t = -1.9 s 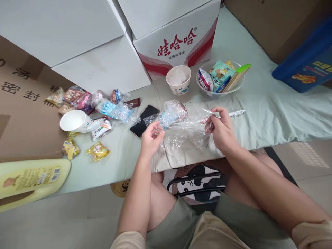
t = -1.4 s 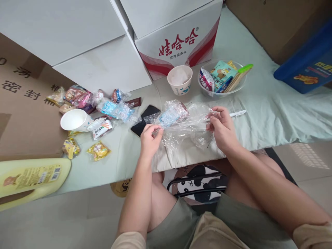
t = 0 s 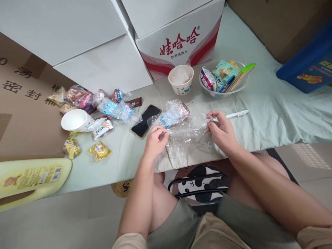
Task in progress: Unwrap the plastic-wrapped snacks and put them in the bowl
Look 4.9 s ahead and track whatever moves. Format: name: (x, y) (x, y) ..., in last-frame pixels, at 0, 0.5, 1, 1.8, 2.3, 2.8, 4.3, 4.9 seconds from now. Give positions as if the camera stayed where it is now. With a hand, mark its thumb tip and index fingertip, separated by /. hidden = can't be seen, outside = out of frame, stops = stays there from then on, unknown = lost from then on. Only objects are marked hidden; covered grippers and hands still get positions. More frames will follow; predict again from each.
clear plastic wrap sheet: (188, 140) (179, 140) (177, 145) (177, 161) (182, 136) (183, 142) (185, 148) (184, 138)
left hand: (167, 133)/(169, 135) (149, 130)/(147, 136) (158, 130)/(155, 133) (174, 132)/(172, 135) (177, 129)/(173, 119) (185, 140)/(174, 117) (171, 141)/(172, 137) (175, 134)/(167, 126)
right hand: (208, 124)/(206, 118) (204, 125)/(208, 111) (205, 126)/(204, 123) (186, 161)/(185, 157) (188, 133)/(190, 130) (184, 147)/(191, 147) (197, 138)/(193, 140) (192, 138)/(192, 120)

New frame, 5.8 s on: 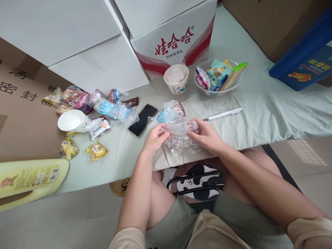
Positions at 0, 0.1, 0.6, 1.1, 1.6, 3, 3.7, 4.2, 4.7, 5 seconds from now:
clear plastic wrap sheet: (179, 136) (180, 137) (180, 137) (180, 137) (180, 138) (179, 142) (180, 143) (180, 145) (179, 142) (180, 137)
left hand: (172, 133)/(169, 128) (173, 134)/(170, 129) (173, 135)/(171, 130) (173, 134)/(171, 130) (173, 135)/(172, 131) (174, 134)/(172, 132) (173, 136)/(173, 133) (173, 137)/(175, 135) (172, 137)/(173, 133) (167, 130)/(165, 125)
right hand: (188, 133)/(187, 127) (188, 133)/(187, 128) (188, 134)/(186, 129) (188, 134)/(186, 130) (188, 134)/(186, 131) (188, 138)/(187, 138) (187, 138)/(186, 138) (186, 140)/(185, 139) (187, 139)/(186, 140) (189, 131)/(190, 133)

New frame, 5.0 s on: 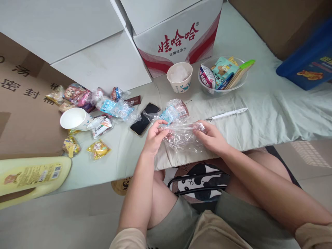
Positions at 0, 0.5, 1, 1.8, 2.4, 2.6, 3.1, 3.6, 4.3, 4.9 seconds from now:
clear plastic wrap sheet: (183, 137) (188, 144) (185, 145) (186, 137) (187, 135) (186, 134) (188, 136) (186, 135) (184, 140) (185, 138)
left hand: (170, 129)/(167, 125) (179, 139)/(177, 130) (171, 129)/(174, 126) (179, 138)/(176, 115) (186, 140)/(179, 120) (183, 147)/(176, 114) (187, 166)/(181, 117) (189, 147)/(183, 120) (186, 146)/(188, 132) (178, 135)/(172, 121)
right hand: (193, 130)/(193, 132) (207, 115)/(197, 119) (188, 136)/(189, 135) (191, 132)/(193, 131) (192, 133)/(194, 132) (193, 131)/(194, 130) (192, 131)/(194, 131) (193, 133)/(193, 133) (189, 139)/(194, 140) (191, 132)/(189, 127)

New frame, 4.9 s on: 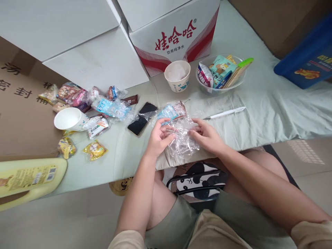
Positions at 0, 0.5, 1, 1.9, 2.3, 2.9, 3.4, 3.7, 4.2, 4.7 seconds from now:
clear plastic wrap sheet: (183, 138) (183, 140) (181, 143) (176, 130) (151, 129) (204, 94) (206, 80) (179, 60) (181, 74) (182, 73)
left hand: (176, 135)/(170, 121) (177, 133)/(175, 131) (168, 133)/(168, 140) (175, 129)/(170, 123) (158, 130)/(144, 135) (201, 98)/(205, 96) (207, 81)/(204, 81) (179, 57)/(173, 56) (190, 72)/(190, 72) unknown
right hand: (189, 132)/(187, 126) (189, 132)/(185, 132) (191, 129)/(191, 138) (188, 132)/(182, 130) (182, 145)/(183, 146) (185, 145)/(183, 146) (185, 145)/(183, 145) (184, 145)/(182, 145) stops

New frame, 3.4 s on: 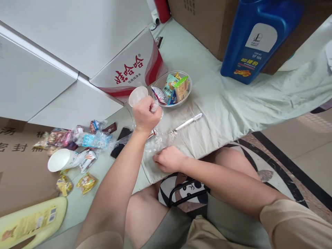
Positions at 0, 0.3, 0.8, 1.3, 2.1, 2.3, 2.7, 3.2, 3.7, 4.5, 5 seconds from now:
clear plastic wrap sheet: (155, 107) (132, 95) (143, 100) (143, 99) stops
brown cocoa snack packet: (110, 129) (110, 129) (110, 129) (110, 129) (110, 129) (110, 129) (110, 129) (110, 129) (116, 130) (119, 151) (139, 149)
left hand: (156, 108)/(150, 110) (129, 94)/(123, 95) (150, 97)/(150, 97) unknown

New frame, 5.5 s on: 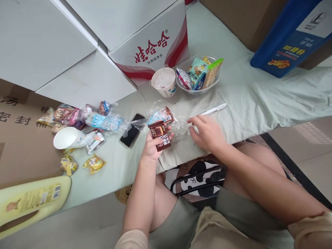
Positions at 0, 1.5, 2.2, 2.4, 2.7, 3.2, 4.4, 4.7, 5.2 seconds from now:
clear plastic wrap sheet: (170, 121) (170, 121) (170, 121) (170, 121) (170, 121) (170, 121) (170, 124) (162, 131) (153, 125)
blue and brown snack packet: (162, 116) (162, 116) (162, 116) (162, 116) (162, 116) (162, 116) (162, 116) (162, 139) (152, 134)
brown cocoa snack packet: (160, 136) (144, 126) (166, 132) (165, 133) (165, 133) (159, 132) (193, 71) stops
white pen-shaped craft knife: (212, 111) (176, 142) (188, 125) (188, 125) (183, 122) (197, 120) stops
left hand: (165, 140)/(161, 124) (139, 127)/(141, 118) (165, 134)/(158, 125) (163, 135)/(156, 123) (163, 135)/(158, 125) (156, 134)/(145, 133) (171, 149)/(171, 139) (162, 150)/(161, 150) (133, 134)/(126, 135)
right hand: (191, 127)/(187, 125) (174, 143)/(177, 150) (188, 128)/(187, 122) (189, 128)/(188, 122) (186, 129)/(183, 127) (179, 135)/(172, 126) (179, 141)/(171, 137) (177, 148)/(166, 139) (181, 134)/(173, 120)

